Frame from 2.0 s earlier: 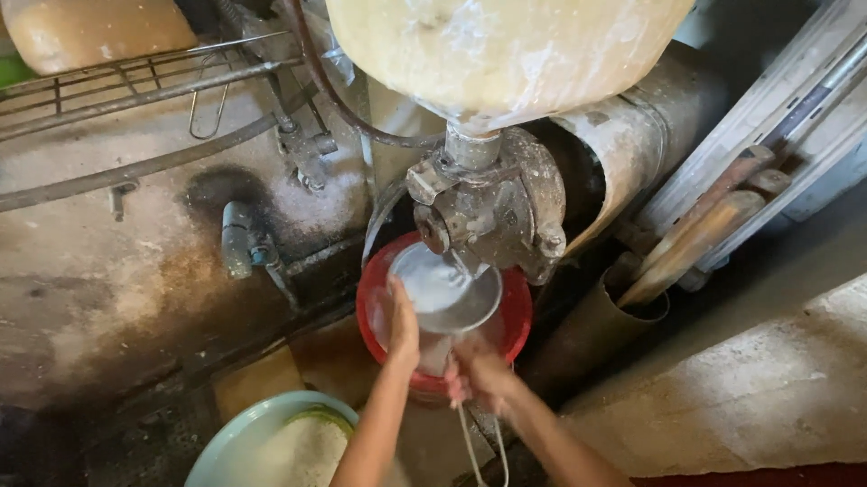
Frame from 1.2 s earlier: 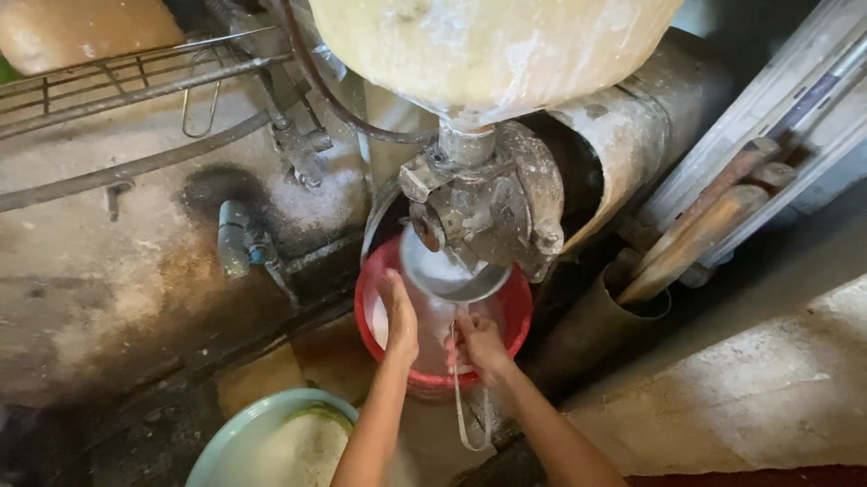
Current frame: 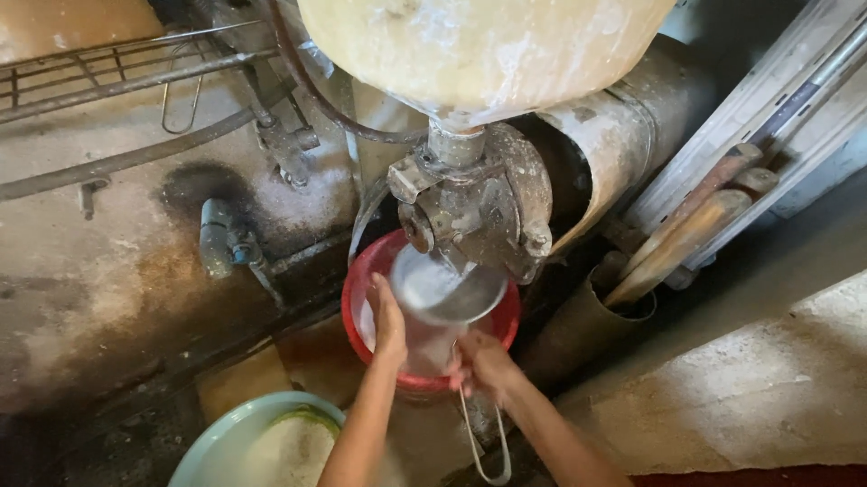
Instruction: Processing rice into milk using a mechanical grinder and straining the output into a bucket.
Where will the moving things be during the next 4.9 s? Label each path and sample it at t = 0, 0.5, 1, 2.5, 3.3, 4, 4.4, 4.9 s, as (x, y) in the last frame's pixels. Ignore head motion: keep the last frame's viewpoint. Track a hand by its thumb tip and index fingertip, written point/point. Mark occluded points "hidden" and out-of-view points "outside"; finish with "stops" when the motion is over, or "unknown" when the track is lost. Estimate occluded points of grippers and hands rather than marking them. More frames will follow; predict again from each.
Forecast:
metal mesh strainer with wire handle: (450, 294) (451, 294) (468, 297) (461, 298) (457, 293) (423, 292) (446, 293) (452, 281)
left hand: (374, 278)/(366, 289) (385, 278)/(384, 279) (443, 299)/(462, 269) (443, 288)/(440, 289) (259, 409)/(249, 409) outside (271, 483)/outside (252, 369)/(241, 374)
right hand: (458, 332)/(451, 363) (453, 333)/(447, 365) (452, 336)/(447, 353) (454, 330)/(447, 344) (463, 334)/(458, 345) (438, 328)/(436, 354) (450, 326)/(447, 354) (451, 315)/(447, 338)

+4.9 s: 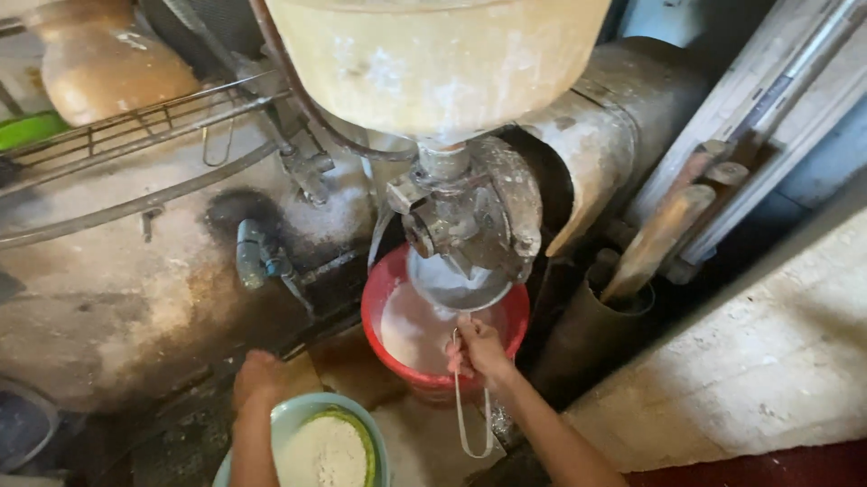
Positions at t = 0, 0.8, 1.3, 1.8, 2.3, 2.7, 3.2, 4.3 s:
metal mesh strainer with wire handle: (459, 284) (442, 298) (438, 299) (463, 286) (451, 281) (435, 284) (432, 285) (423, 275)
left hand: (284, 368)/(276, 373) (395, 274)/(389, 289) (392, 283)/(391, 294) (447, 342)/(405, 299) (398, 386)/(398, 329) (381, 384)/(379, 334) (375, 384)/(376, 334) (364, 370)/(372, 316)
right hand: (459, 315)/(456, 337) (448, 328)/(441, 345) (448, 326)/(445, 344) (453, 313)/(447, 328) (480, 328)/(467, 318) (470, 383)/(474, 361) (476, 358)/(470, 333) (404, 337)/(412, 318)

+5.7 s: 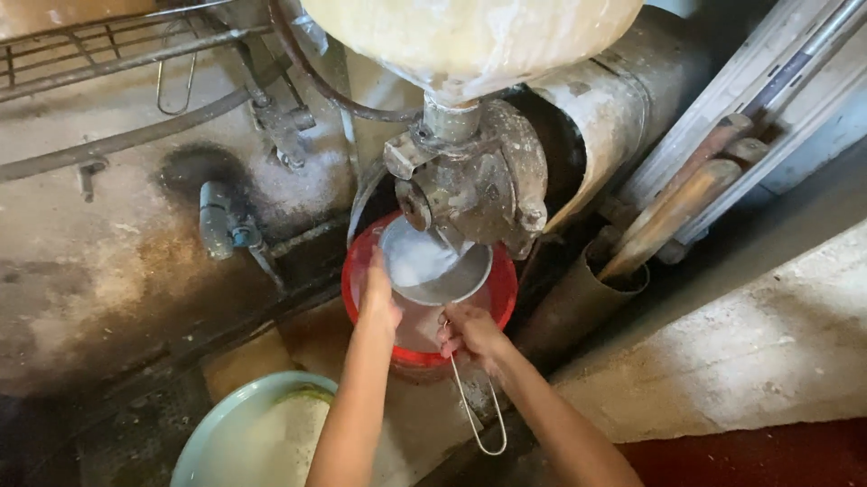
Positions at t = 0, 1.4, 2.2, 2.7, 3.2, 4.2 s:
metal mesh strainer with wire handle: (436, 272) (460, 274) (444, 275) stops
left hand: (380, 230)/(378, 249) (244, 462)/(235, 462) (266, 328)/(263, 328) (390, 255)/(380, 264) (404, 244)/(382, 262) (400, 253)/(375, 267)

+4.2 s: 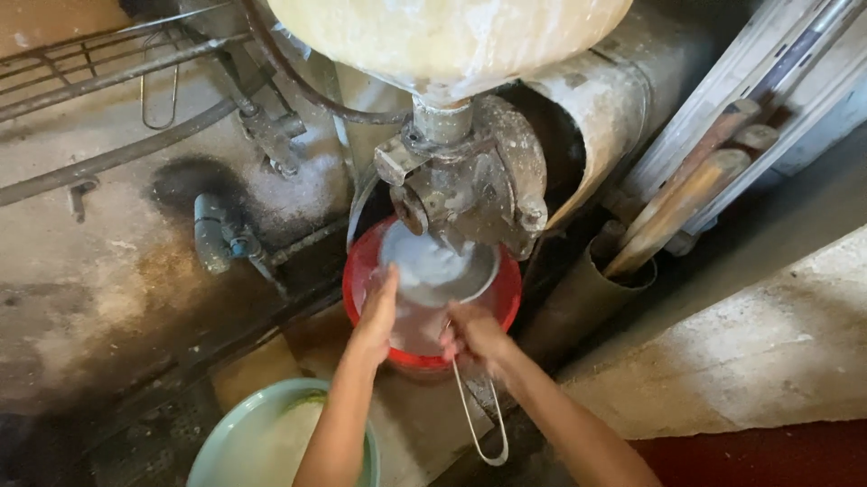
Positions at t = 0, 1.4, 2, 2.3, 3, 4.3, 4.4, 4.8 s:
right hand: (449, 307)/(442, 324) (442, 303)/(433, 322) (442, 300)/(434, 318) (440, 297)/(431, 314) (437, 294)/(427, 312) (449, 299)/(443, 315) (451, 298)/(445, 313) (445, 300)/(438, 318)

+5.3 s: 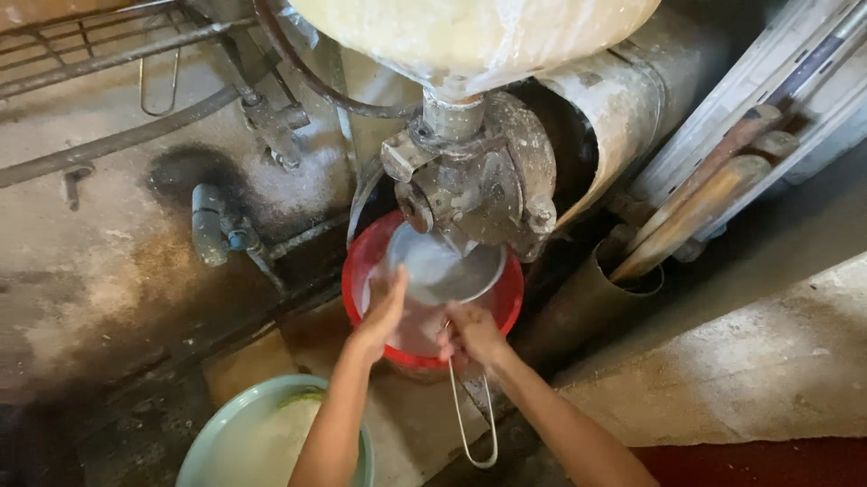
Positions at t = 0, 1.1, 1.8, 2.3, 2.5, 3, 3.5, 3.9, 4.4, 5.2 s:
metal mesh strainer with wire handle: (446, 273) (455, 269) (451, 271) (459, 270) (456, 269) (459, 268) (458, 269) (448, 264) (456, 266) (467, 270)

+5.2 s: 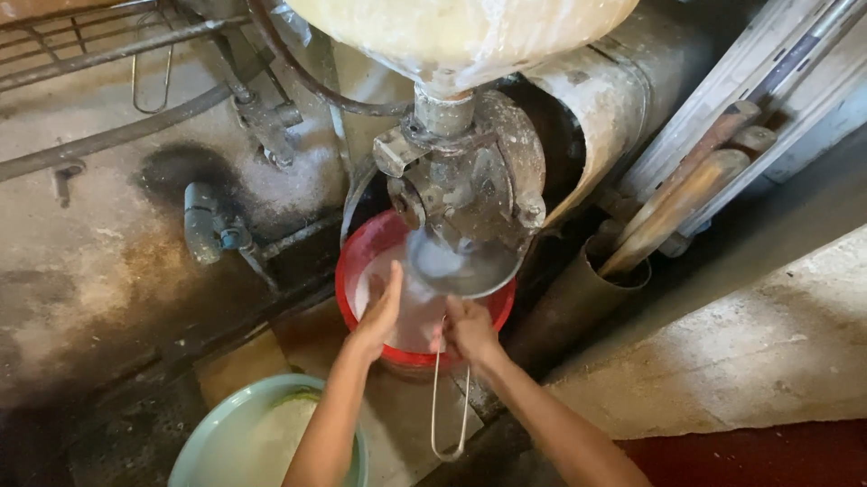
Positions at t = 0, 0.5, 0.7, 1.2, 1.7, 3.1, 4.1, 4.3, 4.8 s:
metal mesh strainer with wire handle: (462, 268) (453, 261) (441, 254) (452, 256) (454, 269) (435, 252) (436, 273) stops
right hand: (445, 297)/(440, 316) (447, 284)/(438, 302) (440, 280)/(434, 298) (440, 279)/(437, 298) (444, 299)/(442, 318) (429, 279)/(430, 294) (444, 299)/(440, 321) stops

